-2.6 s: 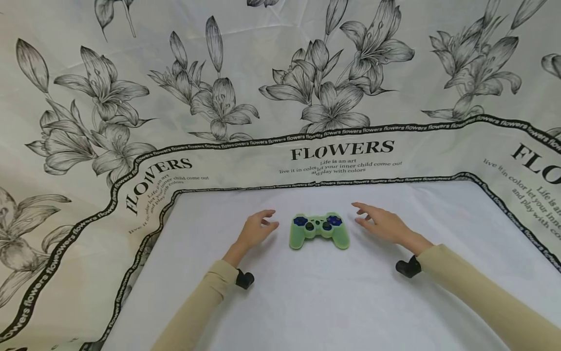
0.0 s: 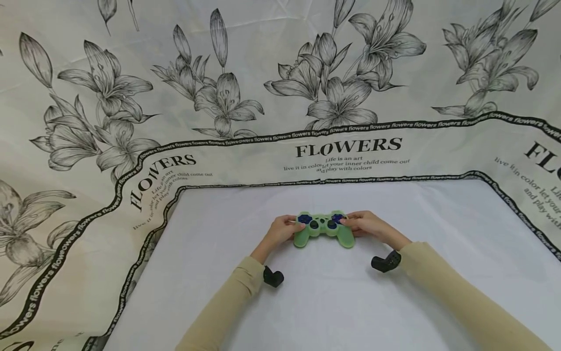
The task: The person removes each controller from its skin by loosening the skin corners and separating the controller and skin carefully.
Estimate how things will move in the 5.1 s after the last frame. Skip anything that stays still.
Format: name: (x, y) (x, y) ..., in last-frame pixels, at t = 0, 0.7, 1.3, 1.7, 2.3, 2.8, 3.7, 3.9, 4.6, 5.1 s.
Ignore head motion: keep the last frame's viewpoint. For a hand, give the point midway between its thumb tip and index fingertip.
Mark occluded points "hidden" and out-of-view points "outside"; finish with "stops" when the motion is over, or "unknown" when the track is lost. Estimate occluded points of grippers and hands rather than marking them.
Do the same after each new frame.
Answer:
blue game controller: (322, 224) (322, 225) (324, 222) (325, 213) (324, 210) (324, 212) (324, 216) stops
green silicone controller skin: (323, 228) (323, 229) (325, 226) (326, 217) (324, 214) (324, 216) (324, 221) stops
left hand: (310, 222) (310, 222) (312, 217) (313, 209) (311, 208) (312, 208) (312, 207) (314, 209) (316, 213) (318, 215)
right hand: (350, 218) (350, 219) (352, 216) (354, 208) (352, 206) (352, 208) (353, 214) (353, 215) (355, 215) (346, 205)

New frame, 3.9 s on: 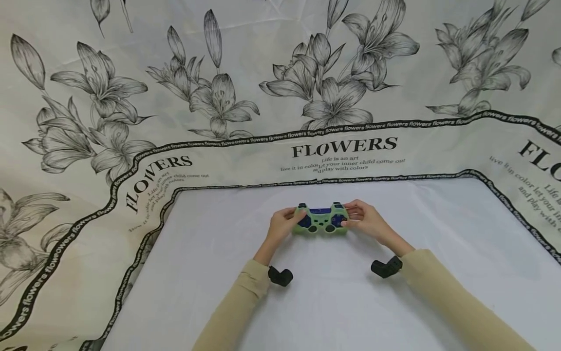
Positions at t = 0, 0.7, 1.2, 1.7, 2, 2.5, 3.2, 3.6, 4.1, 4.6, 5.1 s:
right hand: (349, 214) (352, 214) (343, 205) (335, 213) (337, 215) (338, 216) (340, 216) (340, 217) (340, 216) (338, 214) (335, 211)

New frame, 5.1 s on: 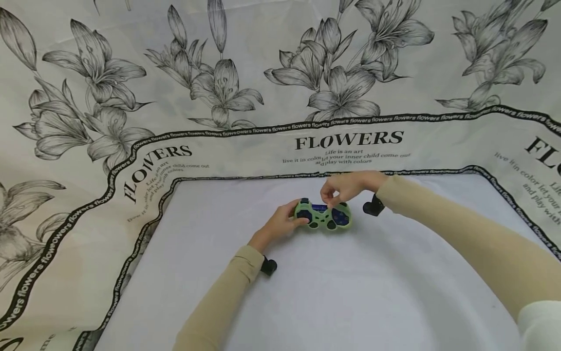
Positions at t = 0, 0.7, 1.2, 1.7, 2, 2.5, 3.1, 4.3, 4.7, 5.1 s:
right hand: (339, 206) (346, 213) (342, 213) (344, 210) (346, 210) (350, 211) (358, 210) (362, 220) (361, 226) (361, 227)

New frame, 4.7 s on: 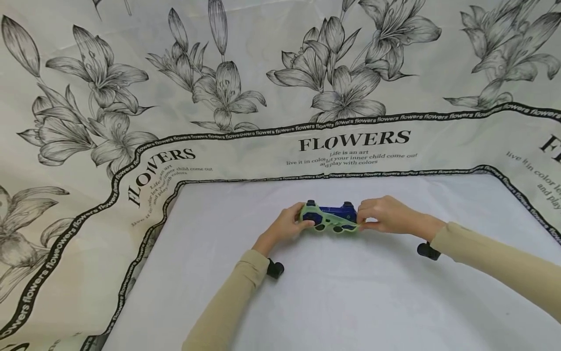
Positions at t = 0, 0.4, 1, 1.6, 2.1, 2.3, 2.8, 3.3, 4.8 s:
right hand: (367, 229) (367, 230) (369, 229) (364, 229) (366, 228) (369, 228) (365, 217) (355, 208) (358, 214)

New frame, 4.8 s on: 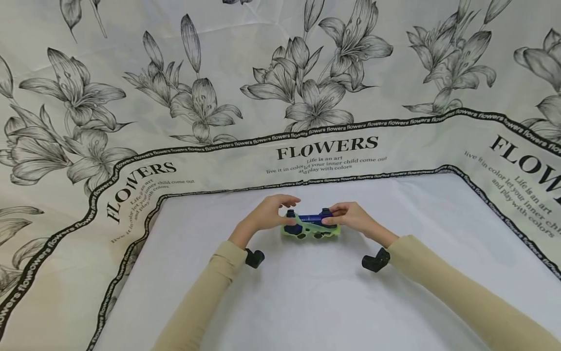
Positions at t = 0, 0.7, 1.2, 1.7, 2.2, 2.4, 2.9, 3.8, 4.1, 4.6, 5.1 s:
left hand: (307, 211) (313, 220) (309, 222) (310, 223) (309, 227) (309, 229) (309, 219) (313, 226) (314, 227) (312, 227) (305, 231)

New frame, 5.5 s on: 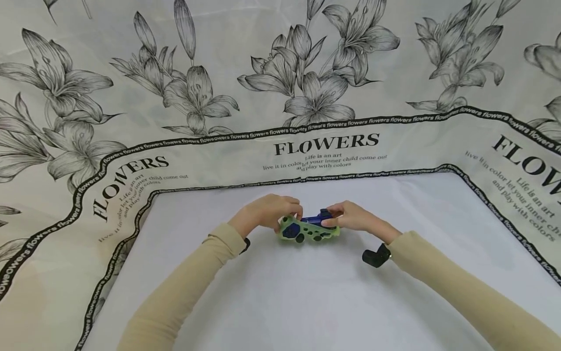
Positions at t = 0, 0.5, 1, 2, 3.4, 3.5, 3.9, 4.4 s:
left hand: (297, 227) (296, 226) (293, 223) (293, 227) (291, 231) (290, 230) (288, 231) (284, 236)

